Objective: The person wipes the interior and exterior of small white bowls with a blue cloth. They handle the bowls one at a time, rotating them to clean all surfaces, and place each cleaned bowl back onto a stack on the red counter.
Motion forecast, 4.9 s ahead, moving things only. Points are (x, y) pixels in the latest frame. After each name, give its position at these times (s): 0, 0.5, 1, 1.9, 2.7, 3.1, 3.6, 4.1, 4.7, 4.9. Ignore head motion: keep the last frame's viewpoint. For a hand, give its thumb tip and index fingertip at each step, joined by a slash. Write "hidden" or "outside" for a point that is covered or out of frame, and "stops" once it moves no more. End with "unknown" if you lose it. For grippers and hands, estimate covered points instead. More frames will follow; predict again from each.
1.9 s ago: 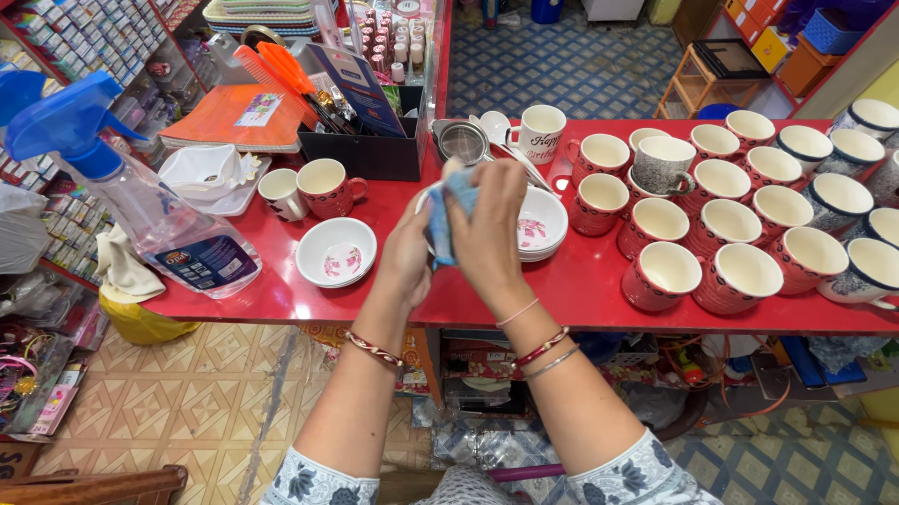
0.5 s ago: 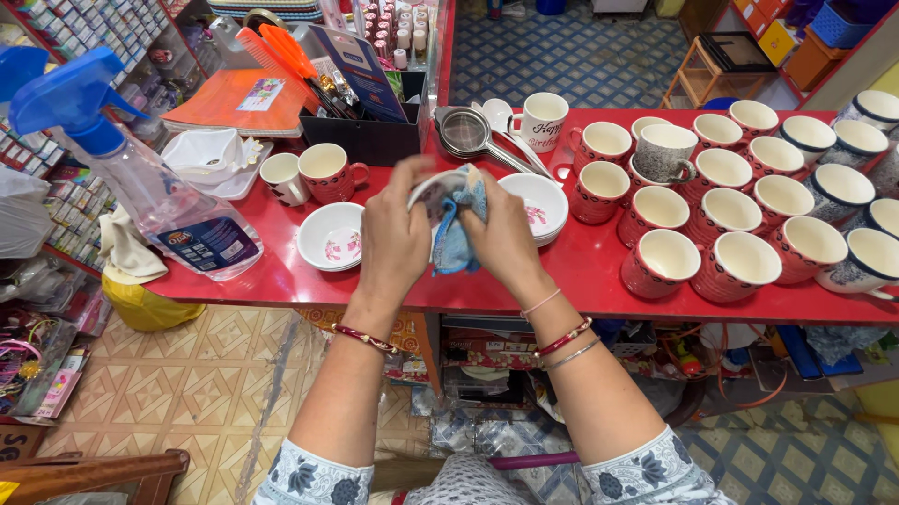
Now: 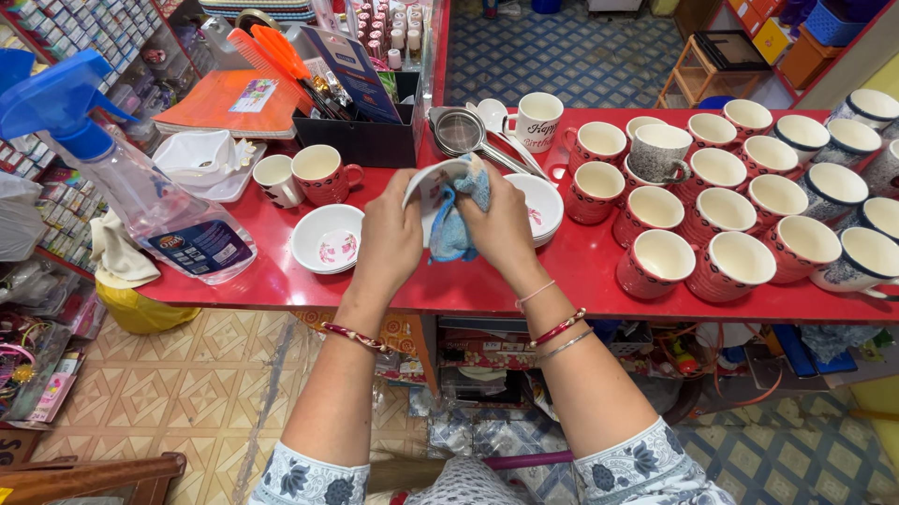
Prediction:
blue cloth: (455, 215) (458, 212) (441, 200) (419, 212) (462, 211) (469, 224) (473, 238) (491, 238) (545, 254) (569, 249)
small white bowl with pink flowers: (431, 196) (432, 206) (430, 217) (475, 256) (538, 259) (544, 275) (629, 235) (574, 243) (554, 204) (557, 203)
left hand: (413, 198)/(424, 182) (422, 210)/(425, 192) (411, 217)/(415, 194) (404, 226)/(411, 213) (441, 222)/(451, 203) (446, 233)/(457, 217) (442, 211)/(456, 176) (447, 217)/(460, 188) (477, 206)/(468, 187) (484, 200)/(476, 182)
right hand: (460, 196)/(461, 161) (458, 195)/(454, 162) (453, 200)/(434, 165) (443, 215)/(425, 188) (484, 211)/(472, 182) (485, 224)/(478, 201) (471, 219)/(478, 205) (499, 220)/(510, 199) (548, 233)/(550, 218) (577, 230)/(582, 217)

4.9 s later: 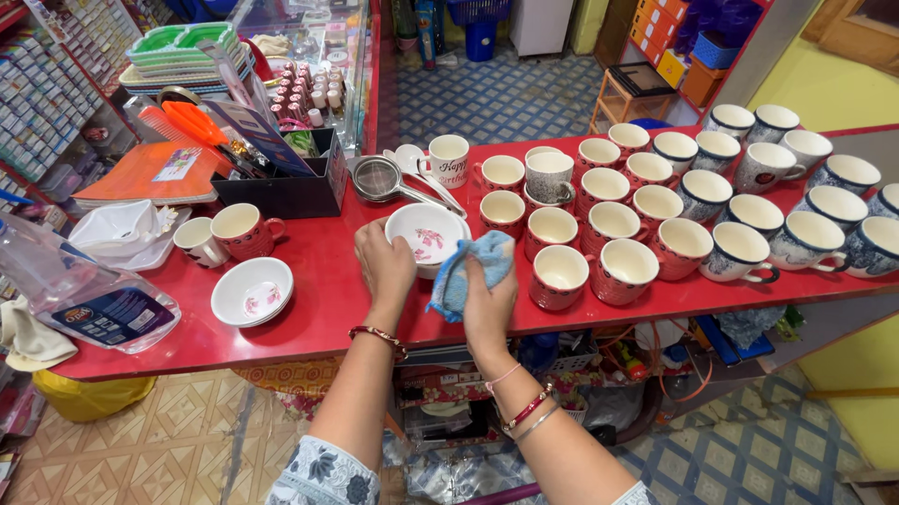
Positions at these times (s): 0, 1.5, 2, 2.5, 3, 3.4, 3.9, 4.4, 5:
blue cloth: (468, 275) (329, 305) (377, 252) (398, 259) (366, 252) (311, 290) (308, 290) (323, 289) (321, 287)
small white bowl with pink flowers: (251, 290) (232, 277) (342, 285) (357, 275) (336, 282) (322, 274) (339, 322) (335, 322) (305, 291)
left hand: (396, 239)/(389, 223) (238, 289)/(242, 280) (333, 286)/(345, 267) (321, 263)/(346, 258) (315, 277)/(331, 257) (299, 263)/(315, 247) (316, 293)/(323, 282) (312, 300)/(323, 285) (293, 288)/(300, 268)
right hand: (471, 257)/(477, 245) (327, 286)/(338, 263) (369, 223)/(376, 212) (394, 218)/(385, 215) (370, 232)/(387, 224) (313, 311)/(307, 278) (333, 295)/(298, 260) (354, 287)/(330, 268) (335, 279)/(325, 252)

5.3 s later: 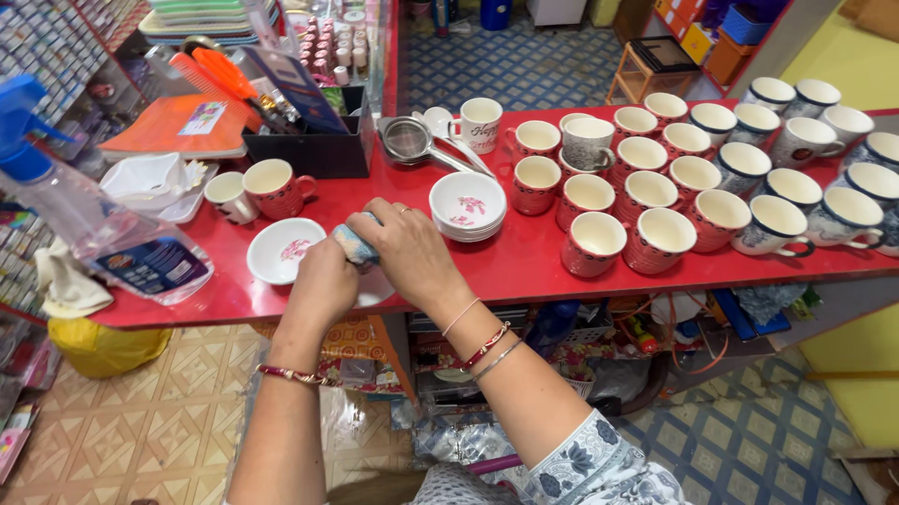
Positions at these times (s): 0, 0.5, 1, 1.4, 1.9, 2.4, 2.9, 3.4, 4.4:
blue cloth: (355, 244) (372, 229) (386, 234) (390, 241) (434, 248) (494, 224) (496, 211) (365, 228) (375, 180)
small white bowl with pink flowers: (367, 276) (371, 255) (370, 244) (382, 210) (409, 196) (462, 182) (462, 197) stops
small white bowl with pink flowers: (285, 251) (285, 251) (285, 251) (285, 251) (285, 251) (285, 251) (285, 251) (281, 248) (354, 203)
left hand: (348, 252)/(357, 241) (349, 237)/(358, 226) (354, 235)/(363, 219) (349, 222)/(364, 190) (391, 215)/(378, 187) (436, 196)/(438, 174) (435, 193)/(414, 171) (306, 265)/(313, 256) (349, 210)/(359, 192)
right hand: (375, 242)/(358, 221) (386, 225)/(374, 203) (400, 227)/(395, 199) (382, 231)/(380, 220) (439, 238)/(454, 209) (502, 216)/(507, 203) (501, 200)/(510, 179) (367, 216)/(374, 203) (359, 160)/(360, 150)

